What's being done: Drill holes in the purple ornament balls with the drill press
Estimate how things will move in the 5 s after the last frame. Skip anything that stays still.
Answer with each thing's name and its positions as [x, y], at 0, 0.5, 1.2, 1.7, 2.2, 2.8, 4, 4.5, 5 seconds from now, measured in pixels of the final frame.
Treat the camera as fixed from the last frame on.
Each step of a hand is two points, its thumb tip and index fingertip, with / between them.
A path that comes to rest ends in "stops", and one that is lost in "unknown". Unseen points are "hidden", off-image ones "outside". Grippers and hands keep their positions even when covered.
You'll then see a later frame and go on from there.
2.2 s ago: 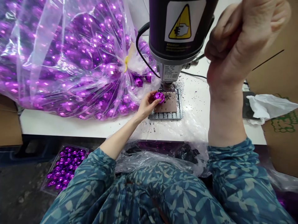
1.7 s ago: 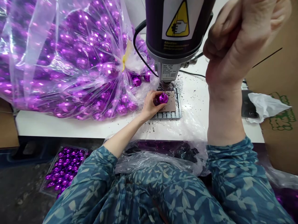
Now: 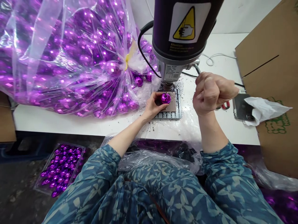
purple faceted ornament ball: [166, 99] [161, 106] hidden hidden hidden hidden hidden hidden hidden
purple faceted ornament ball: [139, 82] [139, 82] [139, 82] [139, 82] [133, 79] [143, 89] [165, 99] stops
drill press feed lever with red knob: [201, 76] [217, 51] [215, 50] [215, 50] [216, 48] [217, 49] [218, 55] [205, 74] [200, 77]
left hand: [169, 105]/[163, 96] [167, 112]/[161, 104] [146, 100]/[153, 97] [134, 96]/[140, 93] [136, 90]/[141, 84] [141, 85]/[145, 84] [168, 106]/[165, 95] stops

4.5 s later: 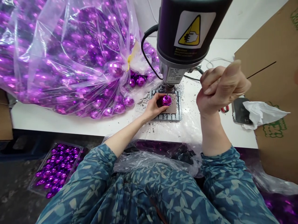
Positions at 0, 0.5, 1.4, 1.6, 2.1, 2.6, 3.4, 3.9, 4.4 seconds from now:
purple faceted ornament ball: [166, 100] [166, 101] [153, 146] hidden hidden hidden hidden hidden hidden
purple faceted ornament ball: [141, 81] [141, 81] [141, 81] [140, 78] [144, 86] [174, 88] [174, 88] hidden hidden
drill press feed lever with red knob: [208, 77] [202, 80] [218, 53] [218, 53] [219, 52] [219, 55] [219, 58] [218, 59] [222, 60]
left hand: [169, 107]/[165, 96] [169, 107]/[165, 96] [155, 117]/[157, 116] [139, 84]/[146, 80] [144, 87]/[141, 80] [140, 95]/[141, 92] [176, 138]/[172, 141] unknown
right hand: [232, 67]/[208, 95] [208, 88]/[198, 102] unknown

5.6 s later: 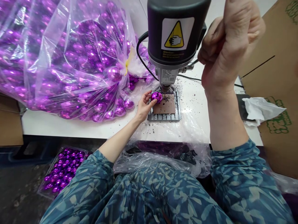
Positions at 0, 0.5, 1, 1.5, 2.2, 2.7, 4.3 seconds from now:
purple faceted ornament ball: [157, 97] [162, 99] [163, 100] [164, 101] [164, 101] [164, 101] hidden
drill press feed lever with red knob: [206, 55] [207, 55] [206, 55] [206, 55] [198, 75] [194, 79] [207, 53]
left hand: [157, 99]/[152, 91] [164, 104]/[160, 92] [167, 106]/[161, 95] [168, 108]/[164, 96] [168, 108]/[163, 97] [168, 108]/[163, 97] [150, 79]/[152, 75]
right hand: outside/[222, 36] outside/[216, 31] outside/[217, 34] unknown

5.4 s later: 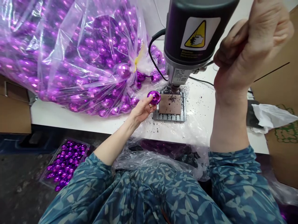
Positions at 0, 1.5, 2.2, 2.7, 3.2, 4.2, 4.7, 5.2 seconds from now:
purple faceted ornament ball: [154, 98] [171, 101] [172, 101] [172, 101] [166, 113] hidden hidden hidden
purple faceted ornament ball: [156, 77] [156, 77] [156, 77] [156, 77] [156, 77] [158, 78] [160, 80] [152, 90]
drill press feed lever with red knob: [223, 57] [223, 60] [210, 79] [207, 82] [225, 52] [226, 51] [226, 48] [226, 53]
left hand: [153, 92]/[156, 97] [173, 107]/[170, 97] [173, 107]/[170, 97] [173, 107]/[169, 97] [171, 118]/[168, 110] [160, 74]/[159, 79] [162, 82]/[162, 77] [147, 83]/[155, 85]
right hand: outside/[238, 41] [262, 5]/[226, 36] [225, 77]/[213, 98] [212, 89]/[206, 103] outside/[246, 27] unknown

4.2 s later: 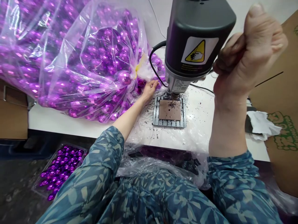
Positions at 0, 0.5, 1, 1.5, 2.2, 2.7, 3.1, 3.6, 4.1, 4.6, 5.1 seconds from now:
purple faceted ornament ball: [157, 84] [159, 86] [152, 97] [160, 103] [170, 107] [171, 108] [171, 107] [171, 107] [170, 107] [164, 110] [159, 153]
drill press feed lever with red knob: [223, 65] [224, 63] [223, 65] [224, 66] [222, 67] [222, 80] [215, 87] [211, 89] [205, 92] [221, 72] [221, 71]
left hand: [159, 80]/[159, 85] [162, 88]/[161, 84] [147, 90]/[155, 91] [162, 103]/[162, 97] [171, 113]/[168, 103] [172, 114]/[169, 102] [172, 114]/[170, 103] [173, 114]/[170, 103] [172, 114]/[169, 103] [169, 114]/[162, 105] [160, 126]/[164, 124]
right hand: outside/[245, 53] outside/[244, 53] [251, 8]/[244, 51] outside/[245, 49] [256, 11]/[240, 43] [262, 47]/[247, 31] [245, 76]/[213, 99] [231, 83]/[217, 104] [212, 98]/[204, 111] [251, 23]/[235, 58] [254, 19]/[233, 56]

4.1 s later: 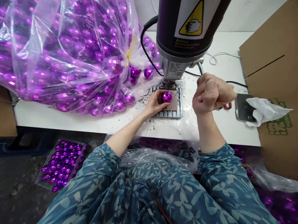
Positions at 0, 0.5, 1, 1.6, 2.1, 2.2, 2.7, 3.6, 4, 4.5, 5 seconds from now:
purple faceted ornament ball: [167, 97] [160, 101] [156, 143] hidden hidden hidden hidden hidden hidden hidden hidden
purple faceted ornament ball: [149, 73] [149, 73] [149, 73] [149, 74] [159, 98] [162, 97] [165, 96] [171, 97] stops
drill press feed lever with red knob: [203, 76] [222, 50] [222, 49] [226, 47] [226, 50] [226, 49] [228, 52] [226, 52] [218, 66] [209, 73] [215, 69]
left hand: [169, 104]/[166, 93] [165, 104]/[158, 95] [156, 117]/[160, 115] [152, 79]/[150, 69] [157, 98]/[154, 92] [162, 102]/[155, 92] [163, 102]/[159, 90] [171, 104]/[165, 92] stops
right hand: [210, 82]/[202, 99] outside/[240, 29] outside/[238, 27] outside/[236, 32] outside/[238, 27] outside/[238, 27] outside/[235, 28] outside/[226, 34] [259, 45]/[210, 73] [223, 72]/[205, 94] [239, 56]/[211, 86]

